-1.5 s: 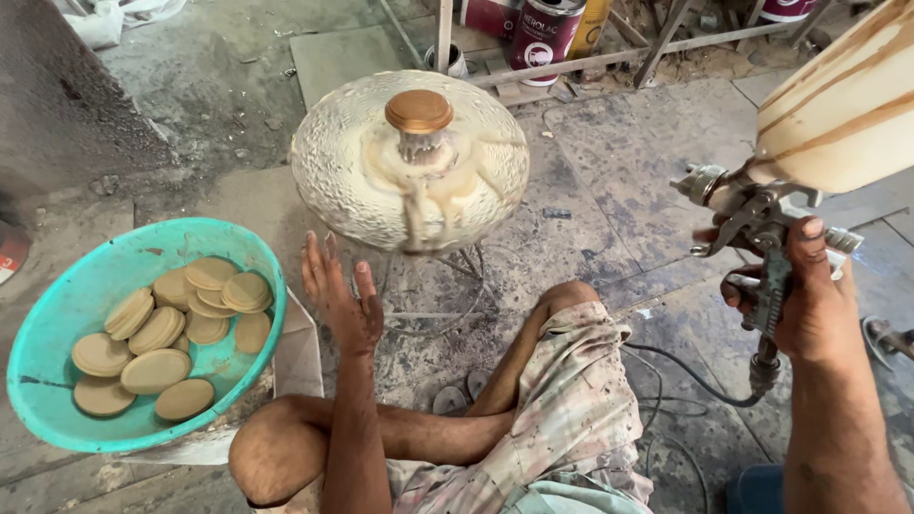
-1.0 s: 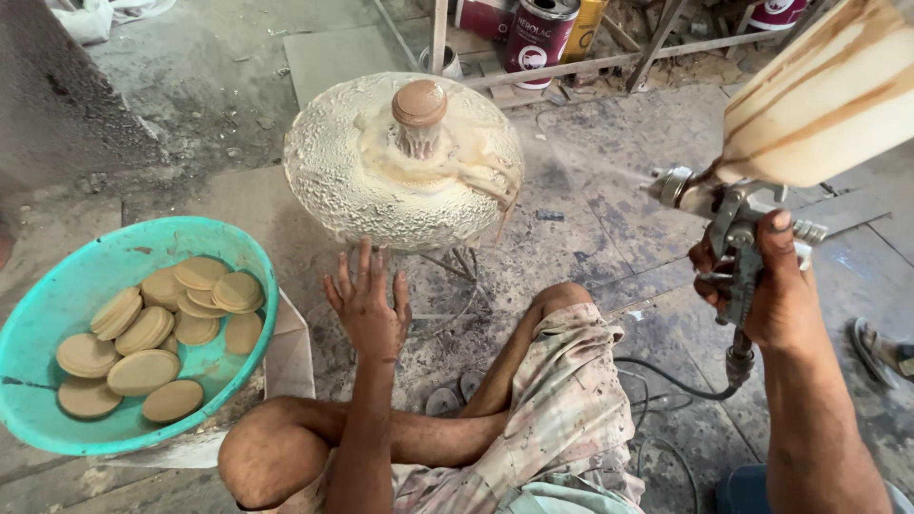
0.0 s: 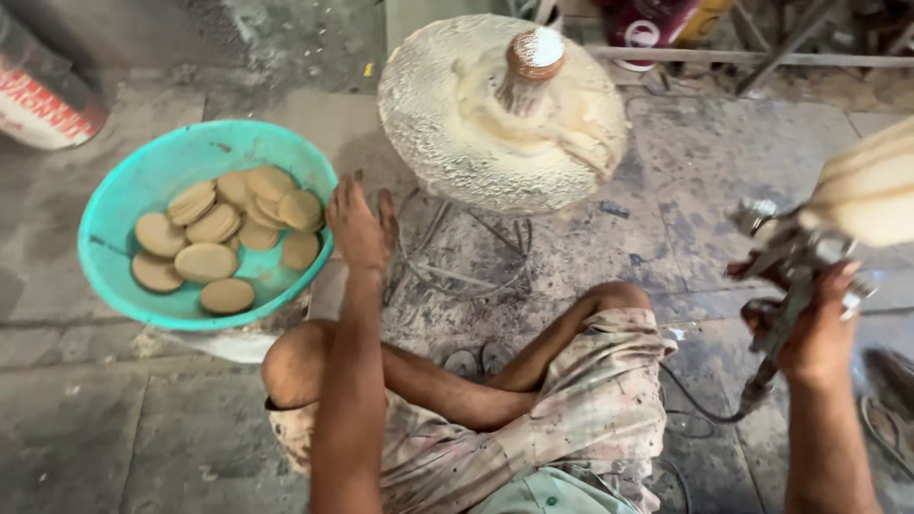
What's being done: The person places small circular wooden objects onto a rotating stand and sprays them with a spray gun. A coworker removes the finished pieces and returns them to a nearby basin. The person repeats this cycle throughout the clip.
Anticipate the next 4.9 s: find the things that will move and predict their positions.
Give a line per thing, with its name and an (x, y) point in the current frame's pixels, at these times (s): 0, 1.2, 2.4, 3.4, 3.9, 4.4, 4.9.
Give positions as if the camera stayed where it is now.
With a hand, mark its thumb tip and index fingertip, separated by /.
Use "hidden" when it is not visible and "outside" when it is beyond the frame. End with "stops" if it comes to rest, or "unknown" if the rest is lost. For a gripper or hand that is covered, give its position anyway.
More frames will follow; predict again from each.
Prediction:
spray gun with white paint cup: (811, 240) (645, 320) (639, 314) (675, 310) outside outside (909, 227)
oval wooden disc: (299, 208) (291, 212) (419, 102) (534, 53) stops
left hand: (385, 191)/(356, 169) (298, 206)/(261, 198) (429, 133)/(374, 88) (497, 101)/(437, 70) (409, 158)/(395, 144) (527, 258)/(504, 209) (492, 243)/(463, 195)
right hand: (850, 269)/(771, 253) (647, 340)/(632, 358) (641, 338)/(632, 354) (693, 341)/(667, 345) outside/(841, 262) outside/(869, 276) outside/(848, 259)

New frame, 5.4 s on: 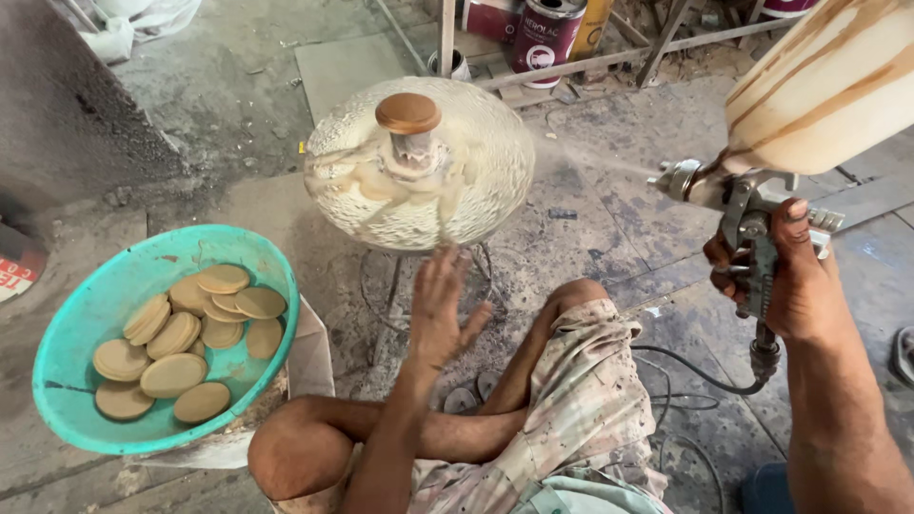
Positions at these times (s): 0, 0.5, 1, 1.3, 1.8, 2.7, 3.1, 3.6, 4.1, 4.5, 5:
spray gun with white paint cup: (760, 188) (774, 190) (770, 173) (758, 145) (706, 200) (616, 310) (607, 309) (608, 309) (616, 310) (615, 313) (609, 317)
oval wooden disc: (260, 301) (260, 301) (260, 301) (260, 301) (260, 301) (245, 285) (254, 269) (262, 238) (382, 138) (427, 119) (429, 111)
left hand: (482, 303)/(461, 252) (376, 269)/(347, 242) (412, 275)/(386, 246) (409, 273)/(384, 246) (288, 268)/(254, 270) (231, 281)/(229, 273) (235, 270)/(234, 278) (271, 248)/(245, 248) (380, 151)/(338, 134) (424, 129)/(390, 104) (428, 120)/(392, 88)
right hand: (807, 211)/(730, 226) (820, 222)/(752, 201) (814, 195)/(727, 193) (813, 156)/(737, 189) (731, 205)/(688, 218) (627, 330)/(617, 347) (620, 332)/(611, 346) (618, 332)/(612, 344) (623, 331)/(614, 353) (624, 336)/(616, 348) (621, 337)/(616, 357)

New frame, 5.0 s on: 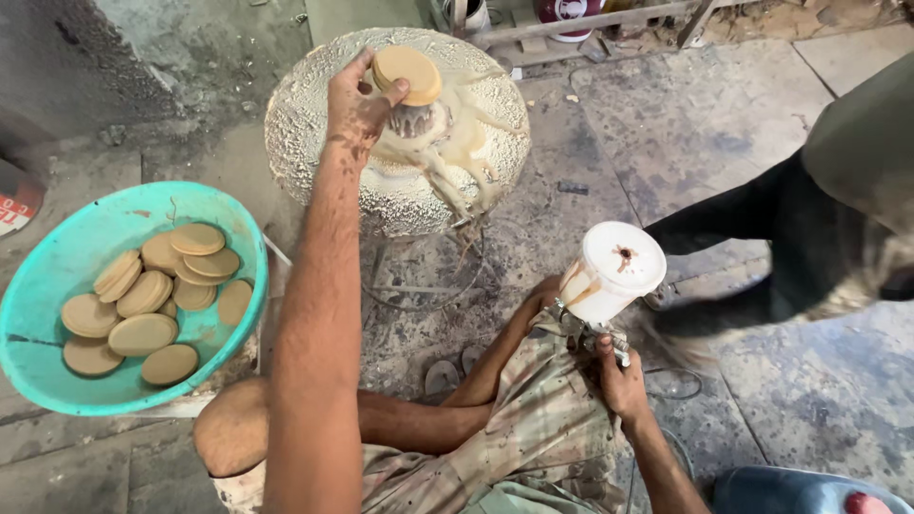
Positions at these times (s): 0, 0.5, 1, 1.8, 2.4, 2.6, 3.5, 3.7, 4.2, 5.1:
spray gun with white paint cup: (597, 314) (768, 263) (815, 197) (797, 193) (786, 205) (786, 208) (780, 134) (720, 209) (648, 281) (608, 284)
oval wooden disc: (169, 364) (169, 364) (169, 364) (169, 364) (169, 364) (169, 364) (169, 364) (169, 364) (158, 370) (124, 284)
left hand: (410, 83)/(373, 41) (287, 168)/(269, 148) (349, 229)/(322, 198) (460, 296)/(430, 243) (442, 272)/(418, 237) (472, 277)/(448, 235) (419, 271)/(385, 236) (309, 233)/(264, 211) (188, 324)/(163, 332) (81, 300)/(99, 263)
right hand: (606, 338)/(599, 355) (804, 292)/(717, 276) (877, 228)/(781, 253) (860, 228)/(766, 249) (845, 242)/(754, 248) (843, 247)/(754, 261) (833, 171)/(739, 169) (739, 213)/(700, 215) (668, 297)/(652, 293) (610, 314)/(605, 335)

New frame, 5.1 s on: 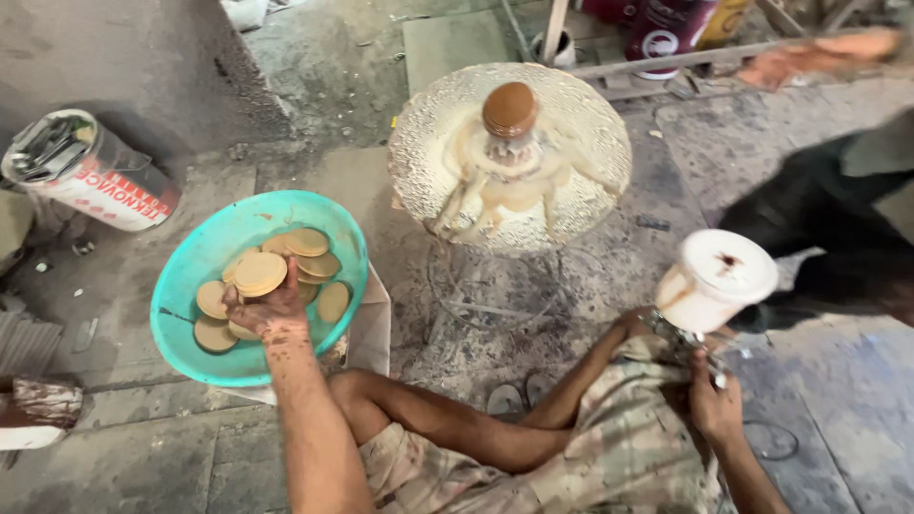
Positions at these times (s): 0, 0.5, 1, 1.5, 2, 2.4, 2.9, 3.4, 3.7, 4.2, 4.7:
spray gun with white paint cup: (697, 323) (681, 325) (680, 325) (682, 328) (683, 329) (689, 334) (688, 334) (882, 299) outside outside outside
oval wooden disc: (260, 273) (335, 271) (340, 264) (357, 246) (440, 147) (499, 114) (509, 111) stops
left hand: (225, 283)/(240, 255) (304, 280)/(328, 258) (311, 280)/(323, 263) (339, 265)/(323, 245) (422, 175)/(401, 144) (482, 122)/(464, 109) (491, 129)/(470, 118) (397, 180)/(391, 172) (430, 235)/(412, 206) (524, 299)/(505, 247) (556, 321)/(533, 263)
right hand: (698, 353)/(690, 376) (683, 355)/(684, 372) (681, 353)/(681, 364) (683, 355)/(681, 360) (685, 355)/(672, 371) (687, 358)/(678, 377) (691, 360)/(675, 375) outside/(829, 298) outside/(908, 291) outside/(913, 290) outside/(910, 267)

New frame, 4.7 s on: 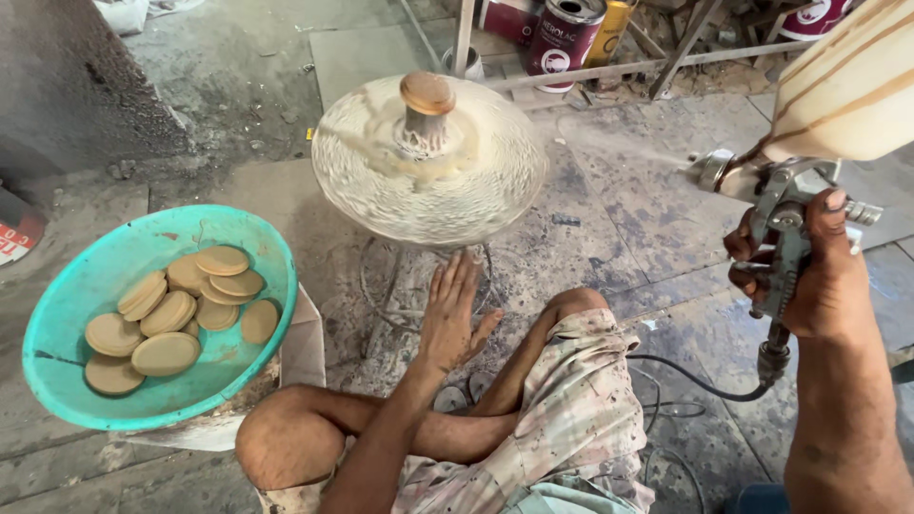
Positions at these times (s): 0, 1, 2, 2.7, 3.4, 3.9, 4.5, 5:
spray gun with white paint cup: (788, 178) (772, 168) (657, 263) (621, 334) (611, 322) (609, 320) (606, 318) (606, 332)
oval wooden disc: (166, 354) (166, 354) (166, 354) (170, 346) (157, 287) (218, 285) (294, 223) (435, 110)
left hand: (497, 309)/(470, 256) (468, 281)/(443, 243) (256, 247)/(220, 244) (204, 326)/(104, 342) (145, 271)/(109, 282) (242, 265)/(194, 276) (327, 232)/(230, 202) (454, 140)/(383, 57)
right hand: (845, 202)/(766, 225) (821, 192)/(749, 205) (676, 286)/(660, 306) (625, 352)/(631, 354) (621, 348)/(617, 368) unknown

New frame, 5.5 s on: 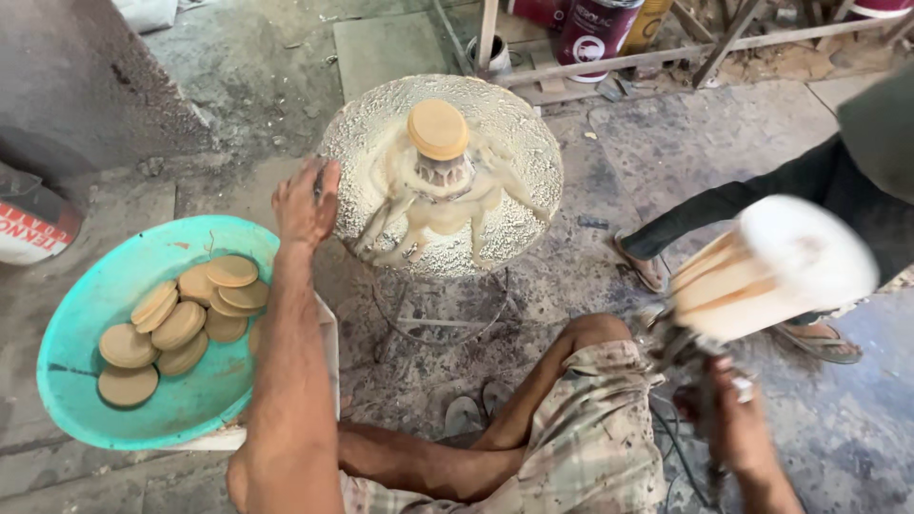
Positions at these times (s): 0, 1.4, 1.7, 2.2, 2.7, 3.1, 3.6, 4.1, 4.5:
spray gun with white paint cup: (707, 326) (859, 248) (843, 246) (821, 233) (801, 186) (768, 223) (668, 330) (653, 334) (647, 327)
left hand: (338, 165)/(318, 157) (421, 292)/(376, 253) (512, 353)/(486, 289) (507, 323)/(482, 274) (469, 320)/(442, 270) (283, 267)/(227, 261) (272, 301)/(211, 297) (262, 293)/(206, 282) (255, 288)/(208, 291)
right hand: (725, 366)/(695, 372) outside/(825, 298) outside/(805, 292) (884, 266)/(782, 265) (871, 210)/(770, 222) (827, 246)/(735, 238) (681, 358)/(673, 388) (658, 351)/(651, 359) (653, 358)/(641, 364)

